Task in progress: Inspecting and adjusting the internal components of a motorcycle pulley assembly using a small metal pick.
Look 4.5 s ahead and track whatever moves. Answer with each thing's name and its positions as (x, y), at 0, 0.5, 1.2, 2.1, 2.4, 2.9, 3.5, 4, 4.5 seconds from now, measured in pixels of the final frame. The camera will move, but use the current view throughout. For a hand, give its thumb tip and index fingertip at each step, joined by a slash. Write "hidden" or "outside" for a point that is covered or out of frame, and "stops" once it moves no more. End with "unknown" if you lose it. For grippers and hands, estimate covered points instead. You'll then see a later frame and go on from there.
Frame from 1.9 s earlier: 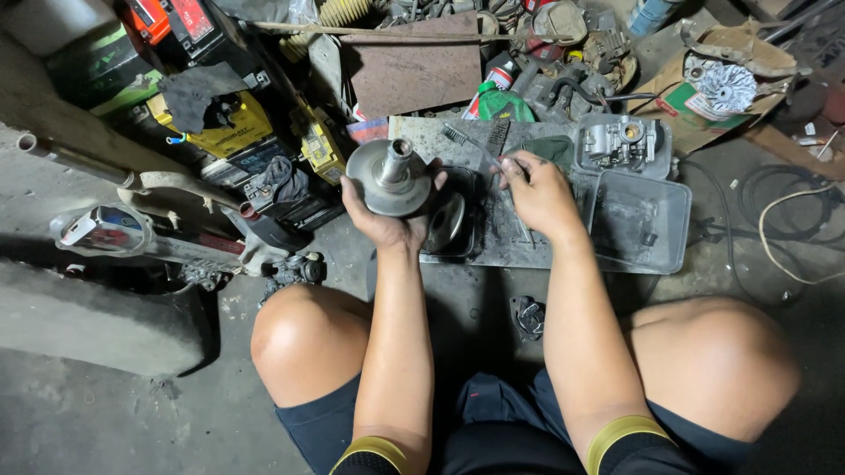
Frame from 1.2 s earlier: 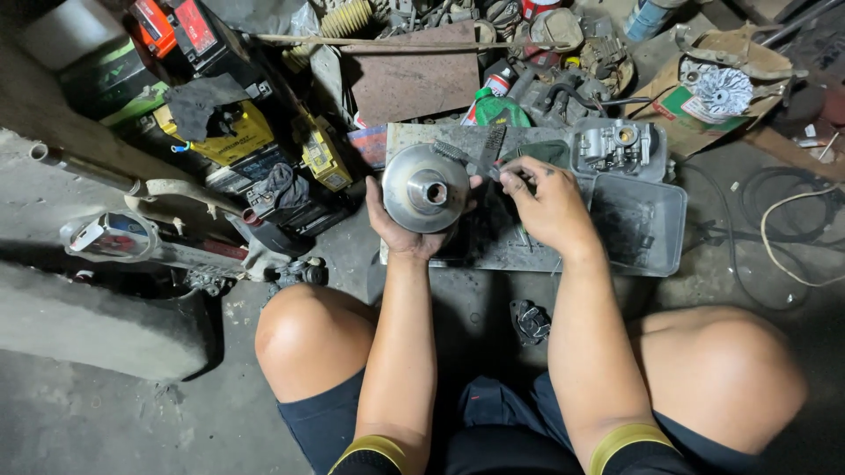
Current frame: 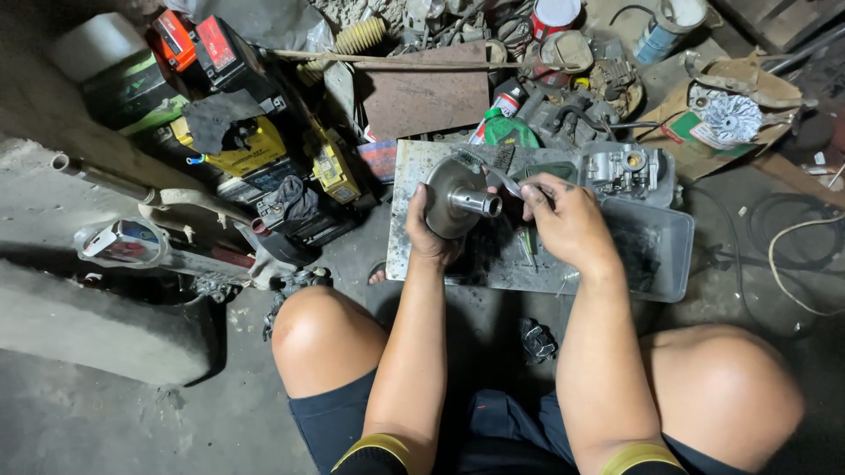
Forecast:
metal pulley half with hollow shaft: (458, 199) (460, 195) (462, 167) (423, 166) (425, 173) (439, 178) (422, 179) (429, 189) (425, 187)
small gray cleaning brush: (499, 175) (495, 161) (488, 134) (512, 150) (505, 173) (499, 179) (494, 195) (510, 193) (502, 197)
left hand: (423, 182)/(460, 164) (411, 174)/(458, 165) (401, 153)/(458, 124) (388, 152)/(396, 121) (417, 180)/(373, 129) (459, 190)/(379, 139) (428, 191)/(371, 140) (413, 192)/(422, 137) (413, 193)/(411, 135)
right hand: (529, 188)/(517, 193) (526, 176)/(516, 175) (515, 160)/(506, 146) (538, 176)/(525, 164) (531, 192)/(515, 176) (515, 200)/(505, 192) (512, 212)/(496, 202) (523, 201)/(509, 192) (535, 210)/(520, 200)

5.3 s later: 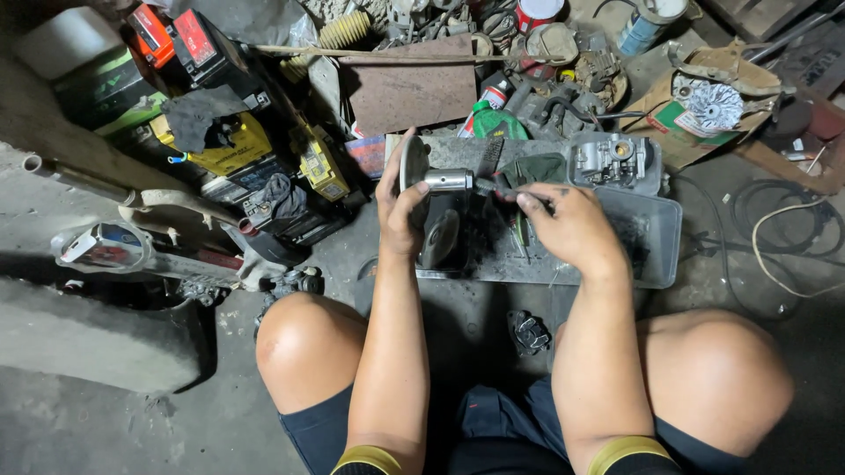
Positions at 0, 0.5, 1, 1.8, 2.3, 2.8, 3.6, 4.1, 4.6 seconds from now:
metal pulley half with hollow shaft: (425, 177) (427, 178) (435, 192) (430, 188) (414, 178) (423, 176) (416, 173) stops
small gray cleaning brush: (506, 191) (510, 180) (502, 193) (499, 191) (495, 186) (489, 183) (489, 180) (485, 186) (494, 195)
left hand: (422, 186)/(407, 128) (425, 188)/(417, 129) (418, 206)/(446, 143) (406, 199)/(440, 136) (408, 191)/(400, 125) (403, 164)/(425, 138) (421, 180)/(389, 130) (436, 185)/(388, 129) (411, 182)/(385, 131)
right hand: (524, 194)/(516, 192) (530, 185)/(518, 179) (523, 190)/(506, 191) (517, 191)/(501, 191) (516, 193)/(505, 189) (502, 189)/(493, 185) (504, 190)/(497, 185) (496, 204)/(488, 206) (508, 209)/(499, 204)

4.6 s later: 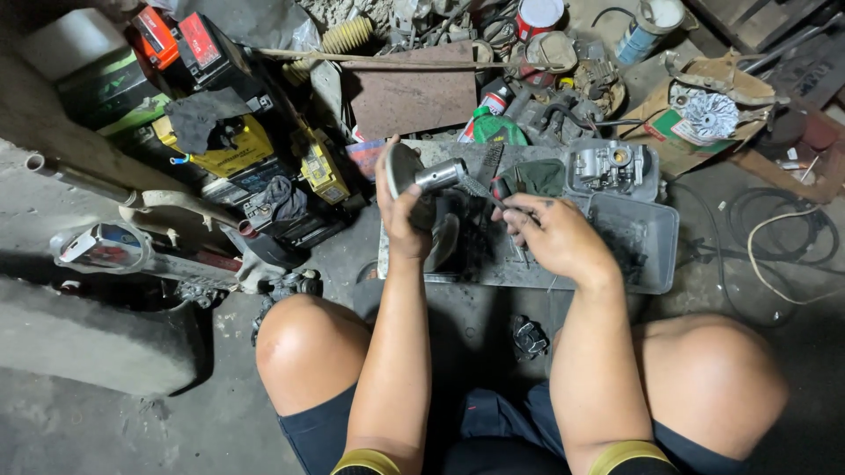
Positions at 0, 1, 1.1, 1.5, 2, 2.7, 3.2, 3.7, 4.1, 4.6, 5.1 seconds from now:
small gray cleaning brush: (495, 201) (496, 189) (493, 190) (493, 183) (493, 188) (492, 197) (501, 201) (500, 201) (497, 195) stops
left hand: (413, 187)/(389, 136) (387, 189)/(419, 135) (387, 187)/(418, 133) (380, 185)/(409, 136) (389, 181)/(411, 137) (391, 182)/(417, 138) (415, 196)/(423, 141) (411, 198)/(415, 134) (419, 193)/(418, 135) (394, 177)/(408, 142) (400, 187)/(423, 137)
right hand: (509, 215)/(500, 210) (514, 199)/(494, 198) (508, 199)/(491, 198) (510, 192)/(496, 186) (515, 194)/(502, 191) (510, 201)/(495, 199) (517, 205)/(507, 202) (515, 207)/(499, 206) (517, 201)/(511, 196) (518, 204)/(509, 199) (516, 200)/(503, 196)

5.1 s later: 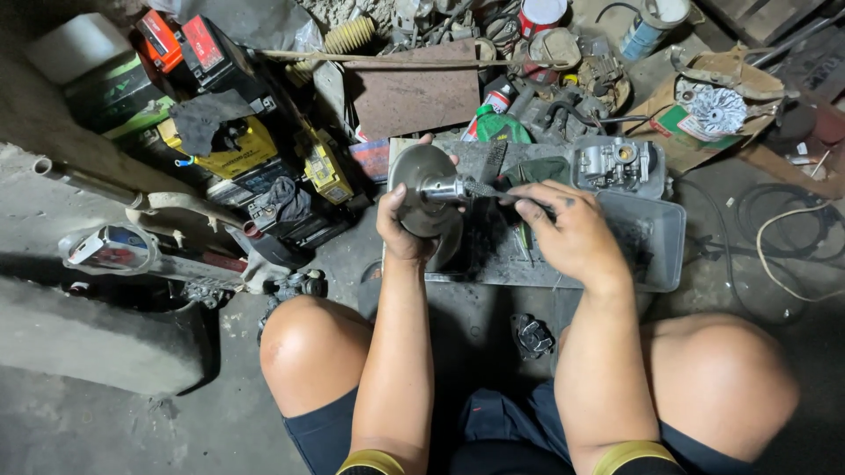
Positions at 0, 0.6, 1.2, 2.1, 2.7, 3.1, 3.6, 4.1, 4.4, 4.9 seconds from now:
metal pulley half with hollow shaft: (425, 190) (436, 195) (446, 203) (461, 219) (453, 214) (443, 203) (434, 193) stops
small gray cleaning brush: (499, 194) (499, 199) (504, 202) (502, 213) (508, 198) (508, 198) (516, 190) (512, 195) (524, 184) (495, 195)
left hand: (402, 187)/(425, 137) (409, 196)/(444, 141) (420, 195)/(465, 156) (441, 184)/(495, 187) (429, 182)/(485, 172) (415, 179)/(470, 160) (412, 175)/(452, 161) (414, 176)/(448, 160) (410, 175)/(445, 159) (400, 179)/(447, 146)
right hand: (519, 200)/(506, 195) (520, 198)/(504, 195) (524, 199)/(508, 197) (520, 212)/(518, 205) (533, 199)/(532, 192) (531, 199)/(529, 192) (537, 194)/(539, 188) (531, 201)/(534, 193) (544, 189)/(547, 184) (512, 198)/(511, 193)

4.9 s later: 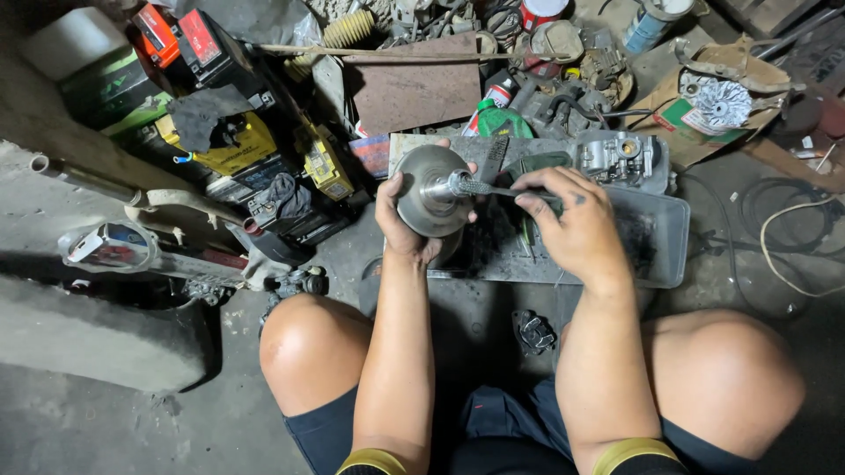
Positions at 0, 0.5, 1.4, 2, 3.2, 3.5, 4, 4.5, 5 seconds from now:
metal pulley half with hollow shaft: (433, 190) (435, 192) (444, 195) (445, 202) (462, 222) (462, 219) (461, 216) (459, 217) (453, 204)
small gray cleaning brush: (498, 191) (508, 185) (487, 202) (488, 206) (510, 213) (510, 212) (494, 219) (513, 207) (503, 201)
left hand: (401, 175)/(449, 141) (392, 174)/(449, 143) (400, 171)/(470, 153) (399, 170)/(480, 158) (433, 177)/(509, 193) (433, 176)/(507, 192) (433, 172)/(504, 188) (428, 177)/(503, 191) (416, 169)/(485, 168)
right hand: (515, 194)/(513, 189) (523, 191)/(525, 182) (505, 202)/(505, 198) (509, 201)/(509, 196) (531, 204)/(528, 194) (527, 206)/(522, 195) (512, 214)/(507, 203) (536, 201)/(532, 190) (520, 201)/(520, 193)

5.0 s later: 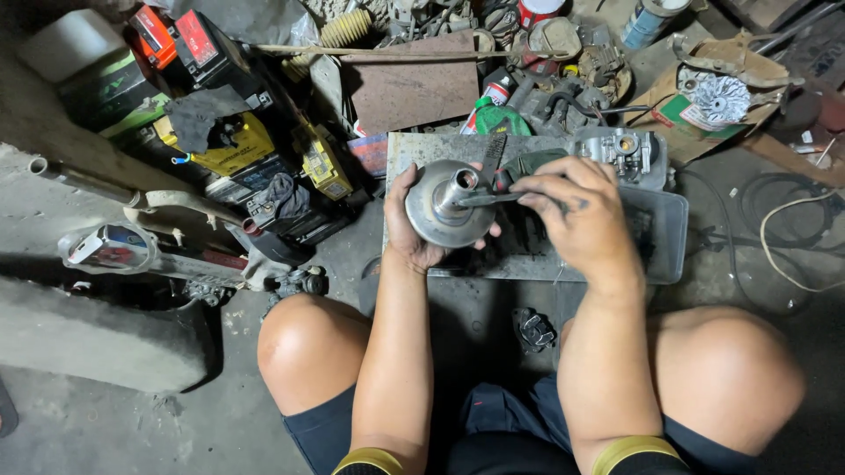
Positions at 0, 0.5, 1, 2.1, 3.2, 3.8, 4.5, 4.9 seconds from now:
metal pulley half with hollow shaft: (450, 202) (447, 193) (438, 183) (431, 179) (431, 189) (437, 198) (428, 186) (456, 198)
small gray cleaning brush: (499, 198) (492, 180) (497, 174) (501, 176) (510, 180) (508, 179) (507, 177) (514, 183)
left hand: (413, 167)/(482, 165) (411, 168)/(456, 155) (421, 177)/(416, 142) (430, 188)/(401, 139) (414, 196)/(420, 134) (394, 192)/(450, 141) (376, 171)/(430, 151) (425, 163)/(470, 164)
right hand: (516, 198)/(516, 190) (504, 187)/(505, 181) (512, 193)/(504, 183) (517, 196)/(508, 185) (518, 179)/(507, 172) (527, 182)/(514, 175) (509, 188)/(516, 165) (496, 192)/(501, 161)

